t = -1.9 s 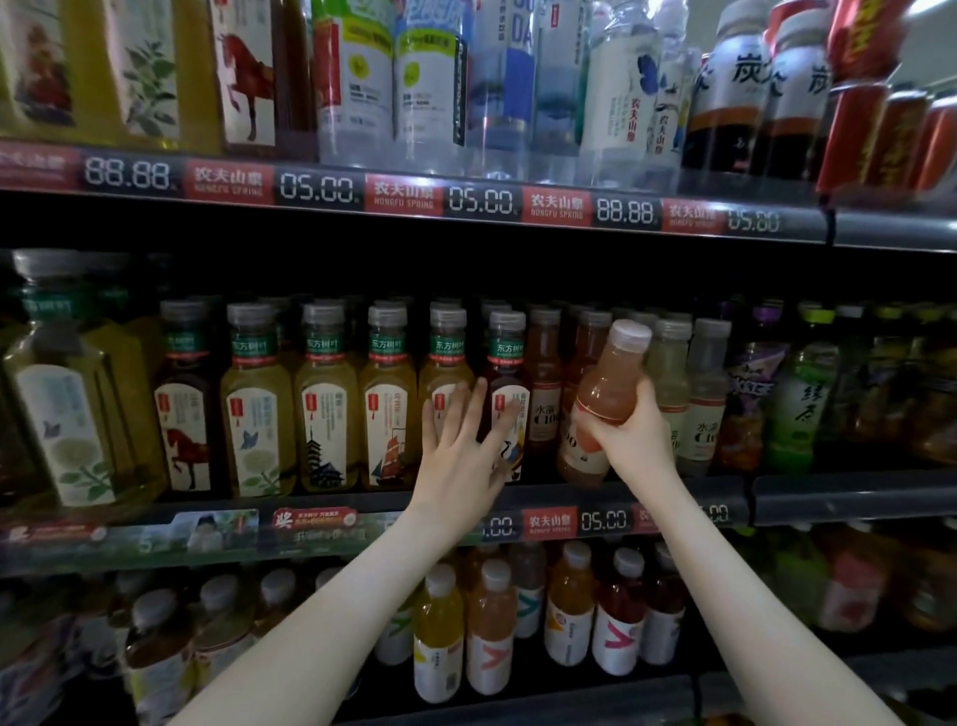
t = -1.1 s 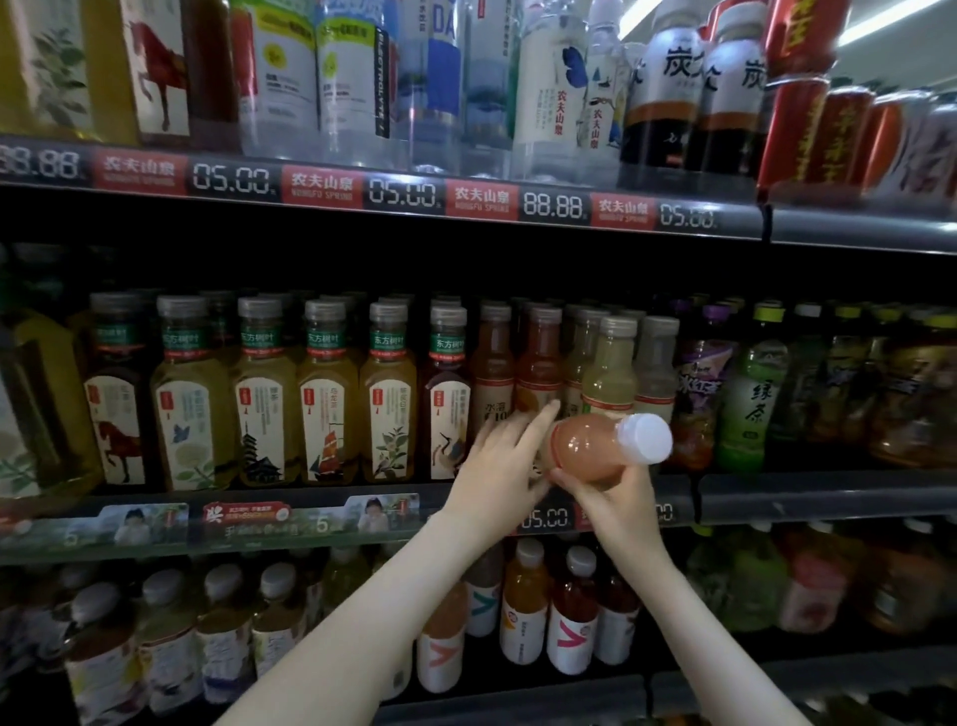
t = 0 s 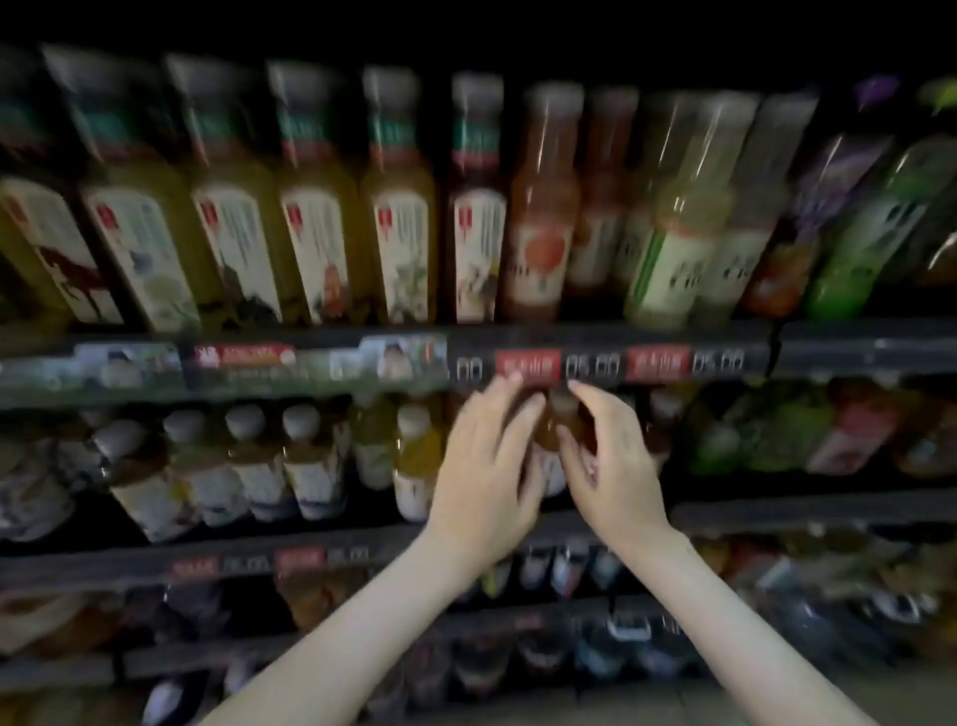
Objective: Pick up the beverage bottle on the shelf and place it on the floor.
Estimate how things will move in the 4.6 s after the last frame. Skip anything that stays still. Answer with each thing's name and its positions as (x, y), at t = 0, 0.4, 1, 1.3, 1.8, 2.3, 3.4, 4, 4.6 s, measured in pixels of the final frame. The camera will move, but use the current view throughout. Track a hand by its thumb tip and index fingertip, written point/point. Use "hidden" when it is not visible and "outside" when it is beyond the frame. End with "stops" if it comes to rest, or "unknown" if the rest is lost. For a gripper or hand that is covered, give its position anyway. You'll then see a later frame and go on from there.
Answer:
bright yellow drink bottle with yellow cap: hidden outside outside outside outside (901, 646) outside outside outside
left hand: (534, 475)/(537, 421) outside outside outside outside/(588, 711) outside/(854, 602) outside outside outside
right hand: (561, 446)/(571, 401) outside outside outside (589, 723)/(620, 662) (956, 601)/(883, 546) outside outside outside

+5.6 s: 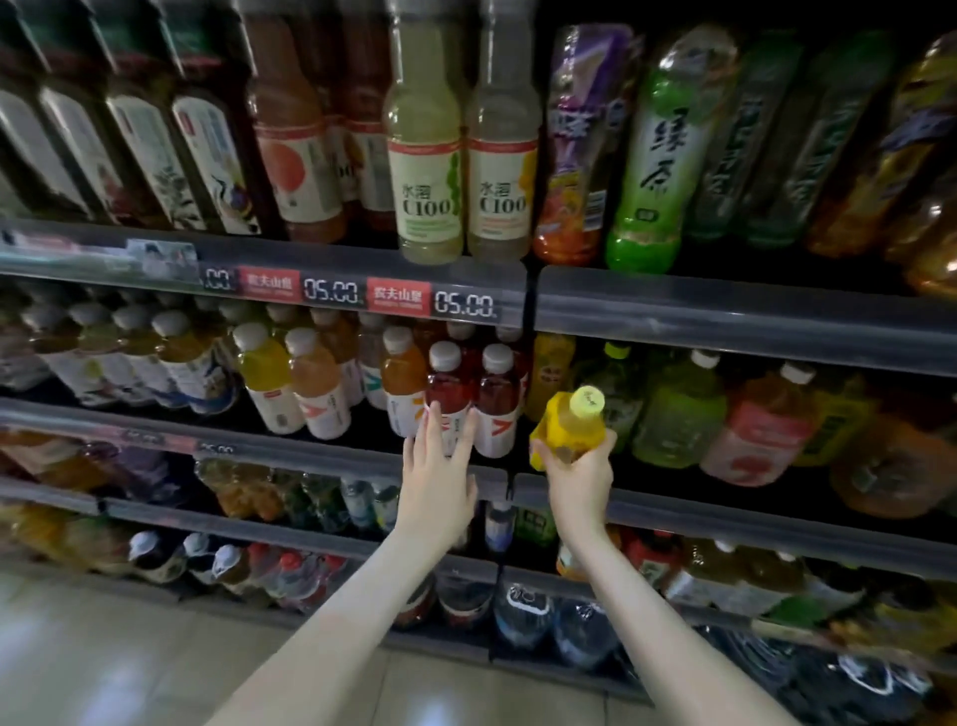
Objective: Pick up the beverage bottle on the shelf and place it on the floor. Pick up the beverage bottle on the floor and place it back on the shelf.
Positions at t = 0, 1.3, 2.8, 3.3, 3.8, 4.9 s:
bright yellow drink bottle with yellow cap: (567, 430) (538, 410) stops
amber tea bottle with white fruit-illustrated label: hidden hidden outside (37, 630) (78, 411) (205, 185)
left hand: (472, 476)/(472, 404) (473, 533)/(461, 463) outside/(182, 718) outside/(79, 607) (61, 444)/(69, 419) (169, 241)/(202, 184)
right hand: (537, 436)/(584, 425) (529, 479)/(523, 415) (172, 705)/(168, 676) (16, 566)/(62, 561) (8, 365)/(124, 356) (131, 180)/(230, 143)

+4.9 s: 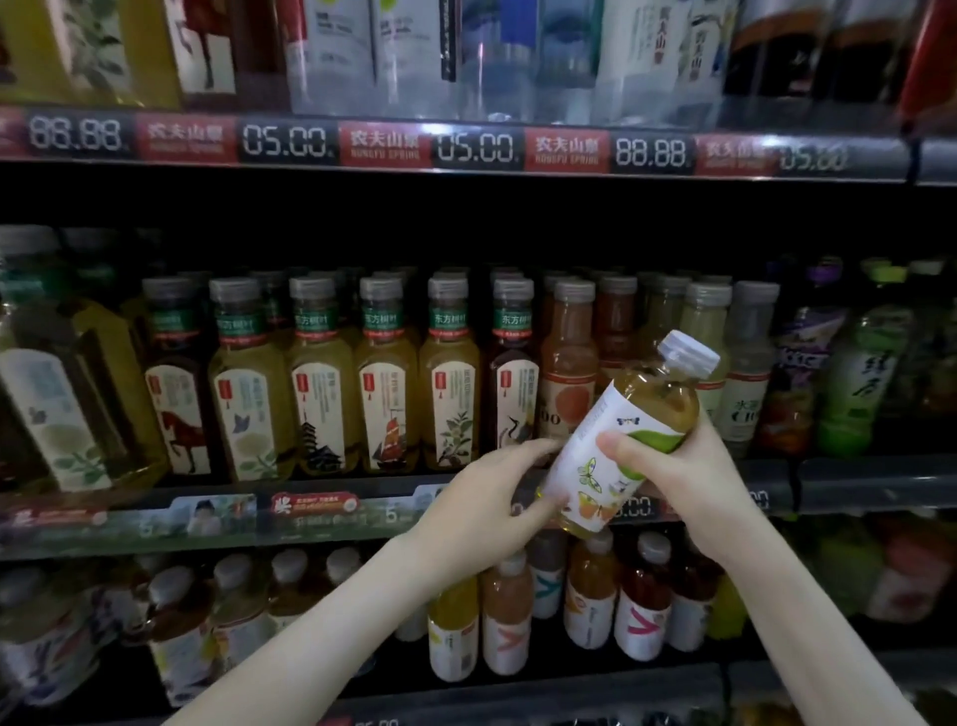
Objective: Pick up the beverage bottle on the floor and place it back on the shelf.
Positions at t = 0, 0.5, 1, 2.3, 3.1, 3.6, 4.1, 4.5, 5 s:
amber tea bottle with white fruit-illustrated label: (622, 440) (518, 520) (442, 685) outside outside (364, 702) (289, 705) (163, 692) (89, 654)
left hand: (571, 491)/(564, 432) (514, 617)/(502, 544) outside/(422, 725) outside outside outside/(301, 712) (155, 644)/(164, 576) outside/(123, 651) (63, 692)/(50, 621)
right hand: (597, 448)/(617, 401) (492, 545)/(509, 477) (422, 722)/(419, 659) outside outside/(304, 719) (315, 698)/(318, 709) (234, 722)/(279, 670) outside/(131, 665) (158, 648)/(148, 562)

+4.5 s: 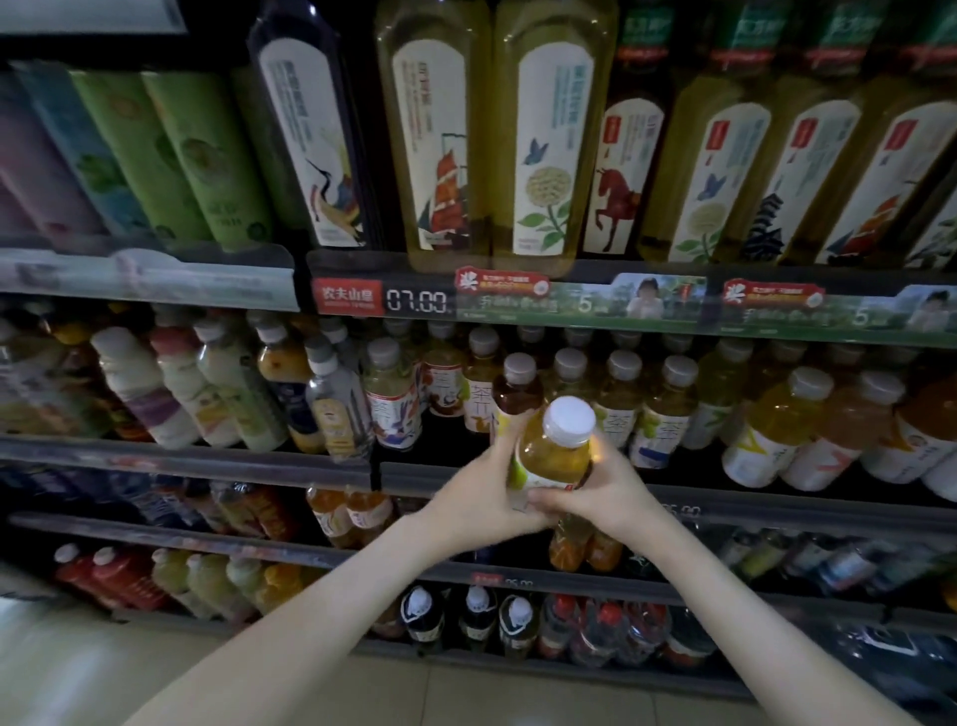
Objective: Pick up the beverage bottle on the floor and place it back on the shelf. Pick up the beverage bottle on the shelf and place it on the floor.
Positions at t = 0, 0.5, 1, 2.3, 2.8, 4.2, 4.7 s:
amber tea bottle with white fruit-illustrated label: (550, 454) (425, 413) (459, 411) (469, 384) (474, 382) (477, 422) (477, 422)
left hand: (543, 513)/(532, 416) (454, 441)/(416, 386) (477, 435)/(452, 377) (504, 421)/(524, 350) (500, 446)/(506, 365) (492, 616)/(482, 571) outside
right hand: (515, 503)/(533, 428) (512, 420)/(501, 345) (506, 410)/(517, 345) (552, 408)/(566, 347) (564, 417)/(569, 342) (564, 674)/(550, 603) outside

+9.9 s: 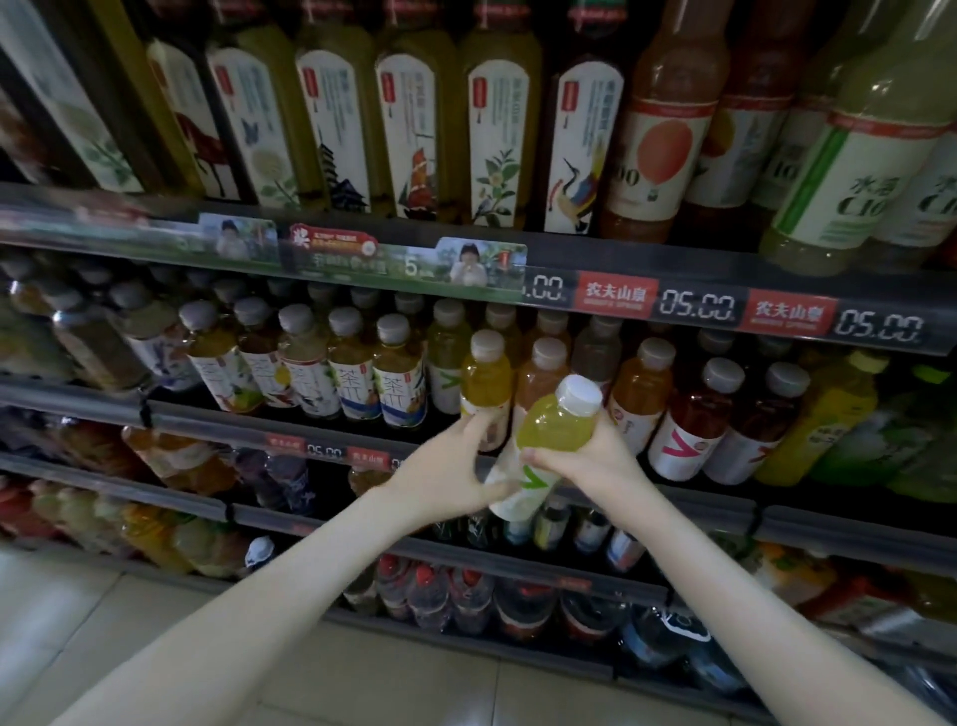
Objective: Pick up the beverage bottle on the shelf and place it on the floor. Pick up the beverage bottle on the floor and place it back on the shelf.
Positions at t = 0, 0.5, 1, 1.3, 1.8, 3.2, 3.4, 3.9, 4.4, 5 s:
lime vitamin water bottle with green V label: (541, 449) (410, 388) (442, 383) (444, 379) (436, 386) (436, 386) (436, 386) (436, 386) (436, 386) hidden
left hand: (525, 477)/(508, 403) (442, 412)/(392, 376) (470, 432)/(417, 395) (451, 418)/(421, 351) (508, 428)/(486, 365) (663, 416)/(683, 367) (666, 460)/(684, 405) (651, 612)/(645, 563) (501, 585)/(490, 549) (299, 535)/(300, 493)
right hand: (520, 453)/(540, 415) (481, 411)/(484, 336) (489, 412)/(475, 353) (502, 420)/(479, 361) (531, 402)/(527, 341) (724, 440)/(704, 369) (738, 480)/(726, 404) (726, 621)/(712, 559) (560, 606)/(560, 546) (341, 529)/(342, 478)

